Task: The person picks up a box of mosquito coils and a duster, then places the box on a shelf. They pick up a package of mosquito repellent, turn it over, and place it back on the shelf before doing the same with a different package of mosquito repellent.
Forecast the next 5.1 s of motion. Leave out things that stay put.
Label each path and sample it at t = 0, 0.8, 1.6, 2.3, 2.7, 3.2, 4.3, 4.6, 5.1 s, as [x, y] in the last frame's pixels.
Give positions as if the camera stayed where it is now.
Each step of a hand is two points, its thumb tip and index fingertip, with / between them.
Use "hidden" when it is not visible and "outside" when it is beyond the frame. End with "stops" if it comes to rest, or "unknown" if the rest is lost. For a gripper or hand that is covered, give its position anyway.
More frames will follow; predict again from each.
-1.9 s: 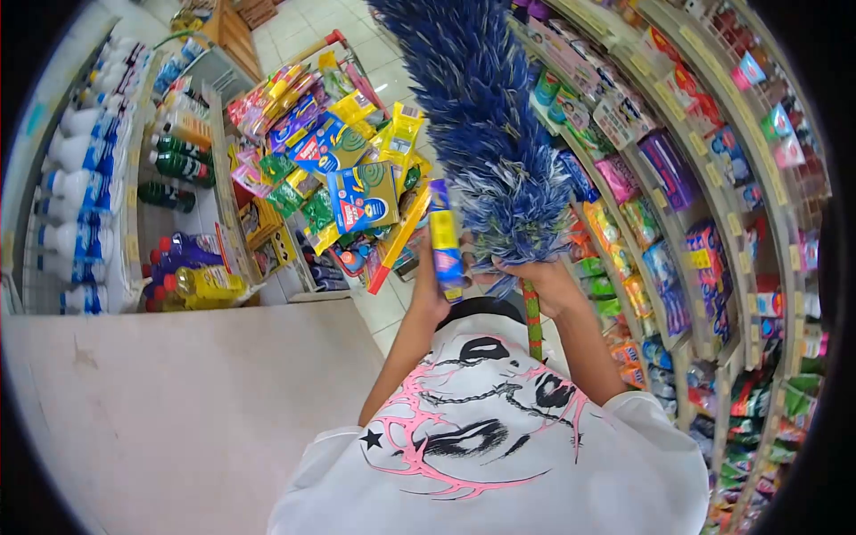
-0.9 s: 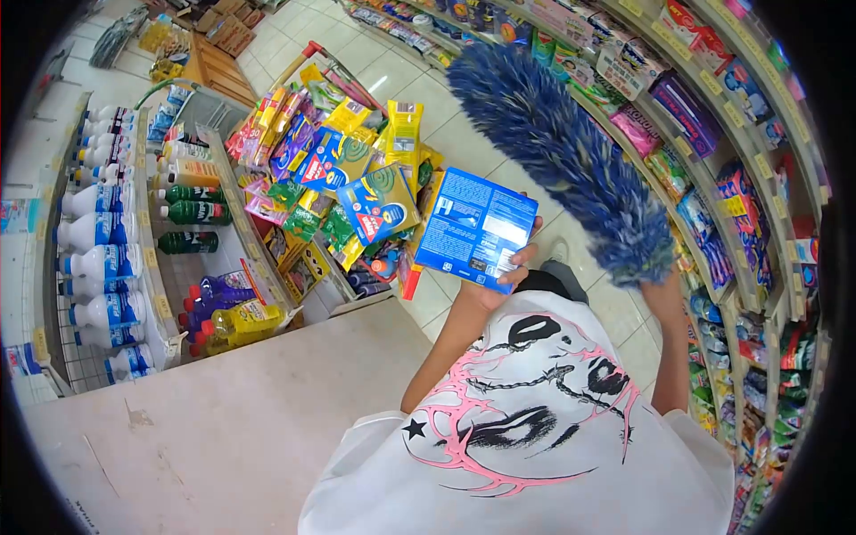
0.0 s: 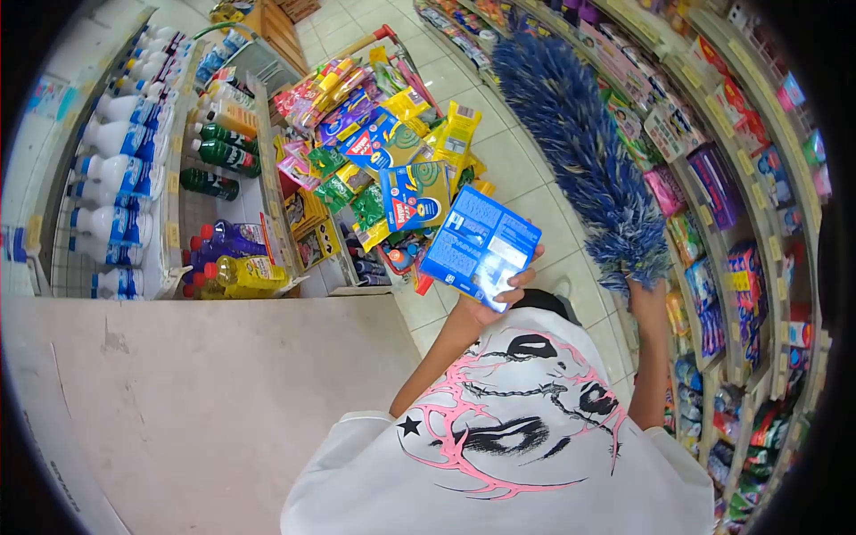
blue feather duster: [591, 167] [383, 213] [436, 204] [449, 193] stops
purple Baygon mosquito coil box: [480, 247] [392, 312] [405, 325] [405, 282] [522, 263] [696, 282] [770, 343] [759, 326] [762, 330]
left hand: [484, 236]/[527, 225] [384, 294]/[406, 257] [399, 316]/[410, 280] [402, 280]/[420, 251] [492, 263]/[479, 249] [646, 294]/[642, 226] [730, 284]/[734, 276] [741, 256]/[741, 229] [746, 268]/[744, 242]
right hand: [627, 274]/[631, 265] [490, 148]/[465, 140] [493, 154]/[460, 137] [482, 279]/[456, 194] [527, 314]/[526, 257] [653, 322]/[702, 276] [759, 346]/[766, 344] [741, 330]/[754, 326] [746, 330]/[753, 329]

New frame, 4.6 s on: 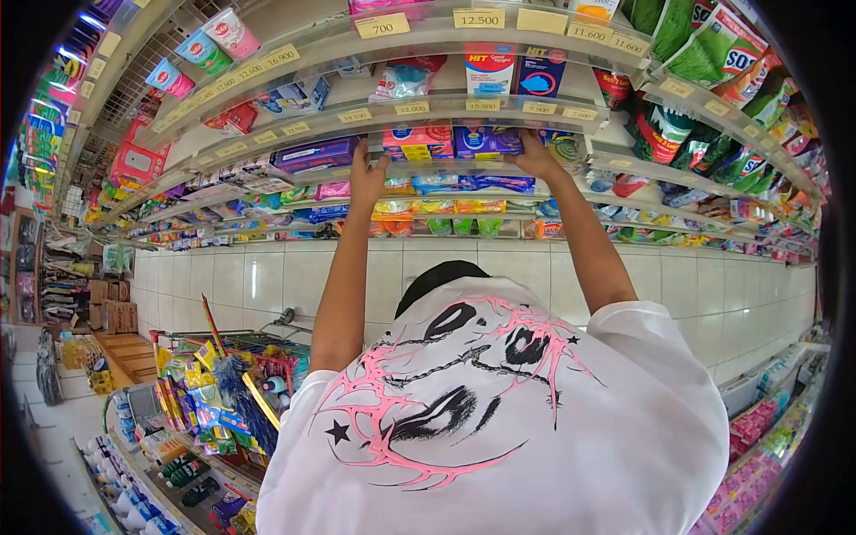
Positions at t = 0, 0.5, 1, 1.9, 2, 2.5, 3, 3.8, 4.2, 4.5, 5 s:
blue feather duster: [243, 399] [243, 399] [243, 399] [243, 399] [243, 399] [255, 415] [239, 417] [179, 310] [162, 360] [147, 350] [137, 319]
purple Baygon mosquito coil box: [487, 140] [487, 142] [469, 141] [424, 184] [424, 184] hidden hidden hidden hidden hidden hidden
blue and gold Baygon box: [234, 417] [234, 417] [234, 417] [234, 417] [234, 417] [234, 417] [233, 417] [233, 433] [220, 412] [202, 411] [206, 419]
left hand: [387, 153]/[365, 137] [407, 144]/[388, 131] [393, 137]/[391, 140] [335, 300]/[341, 293] [318, 343]/[323, 338] [235, 453]/[235, 451] [242, 431]/[242, 431] [225, 445]/[231, 444] [210, 427]/[214, 421] [193, 445]/[193, 421] [207, 449]/[198, 420]
right hand: [498, 158]/[512, 127] [498, 152]/[508, 134] [479, 150]/[491, 129] [378, 238]/[369, 222] [320, 293]/[301, 276] [230, 358]/[218, 369] [220, 357]/[203, 368] [241, 312]/[239, 301] [206, 387]/[202, 375] [194, 392]/[191, 380] [203, 370]/[198, 355]

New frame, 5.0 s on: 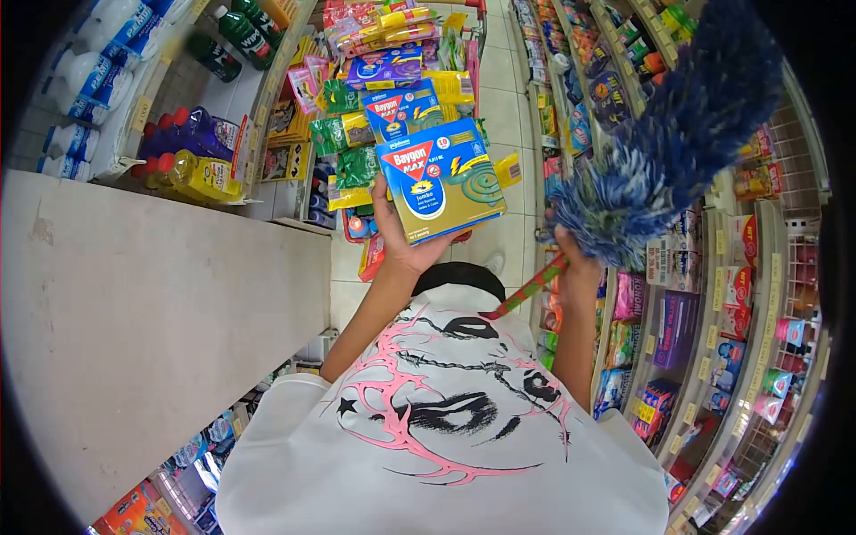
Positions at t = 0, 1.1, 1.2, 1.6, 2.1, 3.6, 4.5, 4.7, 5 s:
blue feather duster: [669, 154] [667, 178] [657, 178] [504, 199] [448, 240] [678, 285] [564, 427] [591, 458] [534, 451]
blue and gold Baygon box: [441, 181] [453, 202] [454, 204] [424, 196] [473, 169] [551, 253] [547, 401] [566, 420] [581, 416]
right hand: [552, 226]/[565, 208] [603, 279]/[608, 244] [598, 265]/[612, 246] [544, 301]/[555, 275] [525, 321]/[538, 290] [602, 360]/[622, 343] [531, 493]/[554, 485] [544, 508]/[563, 503] [508, 517]/[533, 504]

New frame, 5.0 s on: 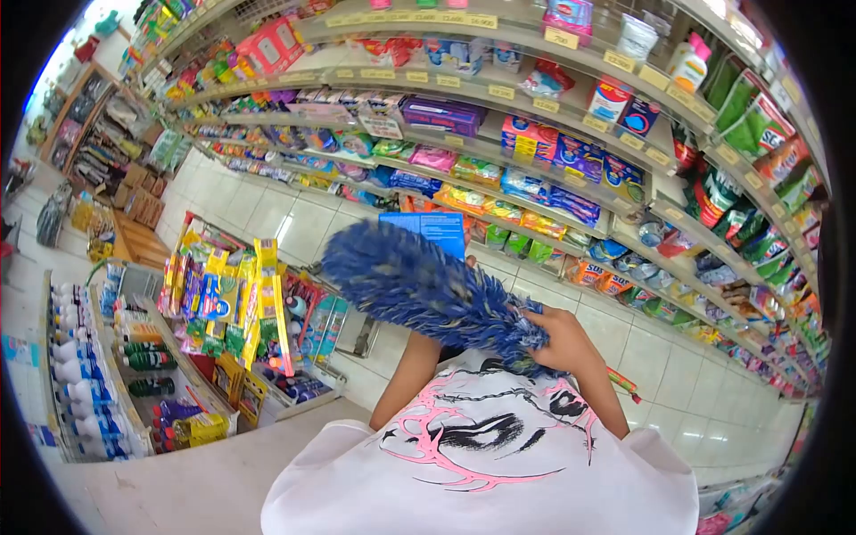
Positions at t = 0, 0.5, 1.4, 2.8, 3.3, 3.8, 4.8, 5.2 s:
blue feather duster: [439, 297] [541, 239] [514, 335] [518, 281] stops
blue and gold Baygon box: [425, 237] [418, 269] [376, 297] [417, 194] [504, 175] [526, 169] [627, 176] [624, 180]
left hand: [437, 265]/[463, 248] [408, 273]/[440, 252] [379, 303]/[389, 287] [419, 194]/[438, 191] [502, 176]/[517, 176] [514, 169]/[504, 151] [616, 189]/[615, 157] [619, 192]/[614, 165]
right hand: [530, 350]/[521, 313] [566, 297]/[580, 274] [526, 332]/[533, 326] [560, 281]/[548, 284] [615, 317]/[608, 321] [525, 205]/[554, 169] [641, 196]/[645, 183] [643, 196]/[642, 196]

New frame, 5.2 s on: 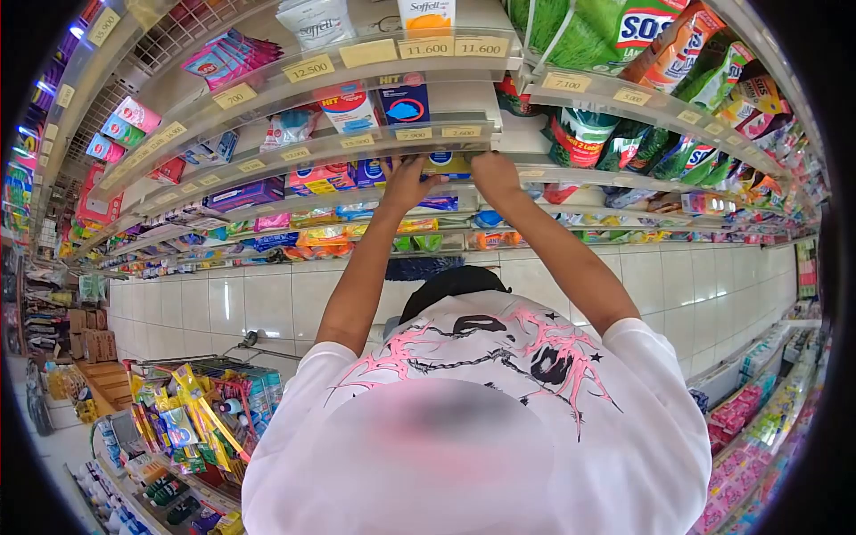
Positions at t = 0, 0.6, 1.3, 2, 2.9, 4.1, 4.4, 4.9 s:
blue feather duster: [428, 266] [428, 266] [428, 266] [427, 266] [426, 289] [263, 328] [174, 326] [221, 451]
blue and gold Baygon box: [182, 427] [182, 427] [182, 427] [182, 427] [182, 427] [180, 435] [188, 450] [188, 450]
left hand: [446, 181]/[431, 151] [436, 180]/[430, 159] [442, 384]/[428, 381] [459, 393]/[441, 397] [365, 407]/[382, 410] [181, 448]/[189, 448] [194, 468]/[192, 457] [203, 470]/[197, 458]
right hand: [479, 171]/[481, 169] [472, 204]/[477, 170] [493, 315]/[499, 310] [468, 280]/[463, 266] [469, 280]/[472, 275] [302, 327]/[317, 326] [222, 337]/[238, 341] [224, 409]/[216, 401]

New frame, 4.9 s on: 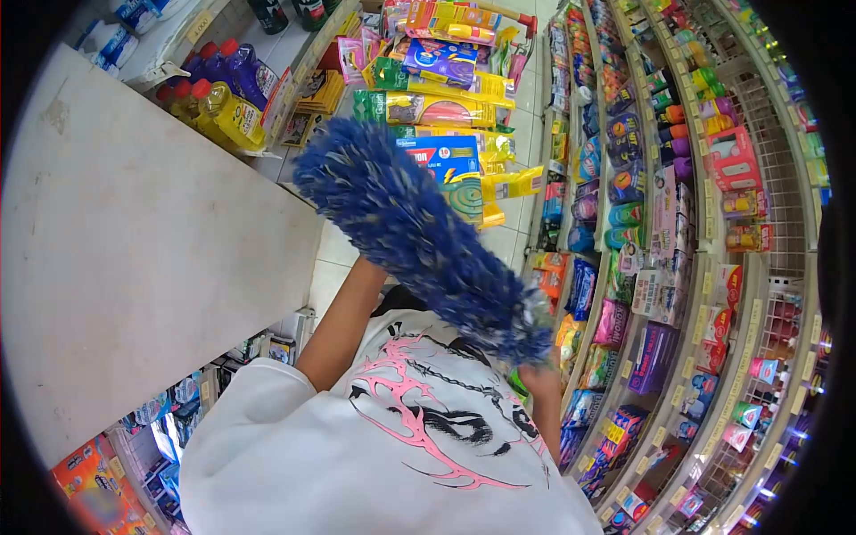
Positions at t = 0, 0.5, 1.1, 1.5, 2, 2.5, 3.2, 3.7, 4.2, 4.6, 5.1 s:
blue feather duster: [428, 251] [586, 240] [543, 227] [599, 174] [566, 168] [455, 256] [491, 284] [541, 162] [429, 137] [428, 138] [420, 147]
blue and gold Baygon box: [441, 178] [437, 190] [443, 200] [503, 228] [471, 212] [474, 191] [509, 219] [446, 298] [370, 330] [331, 295] [333, 258]
left hand: [399, 200]/[419, 183] [381, 182]/[412, 181] [380, 184]/[418, 185] [448, 193]/[476, 186] [470, 204]/[503, 214] [472, 221]/[491, 209] [508, 232]/[533, 218] [427, 288]/[459, 248] [351, 329]/[371, 278] [316, 295]/[342, 253] [315, 257]/[349, 229]
right hand: [522, 353]/[529, 331] [554, 349]/[554, 354] [542, 330]/[547, 332] [544, 262]/[549, 262] [533, 275]/[536, 275] [519, 364]/[530, 344] [583, 352]/[590, 336] [599, 230]/[600, 219] [517, 154]/[513, 127] [521, 161]/[516, 123] [493, 192]/[506, 154]

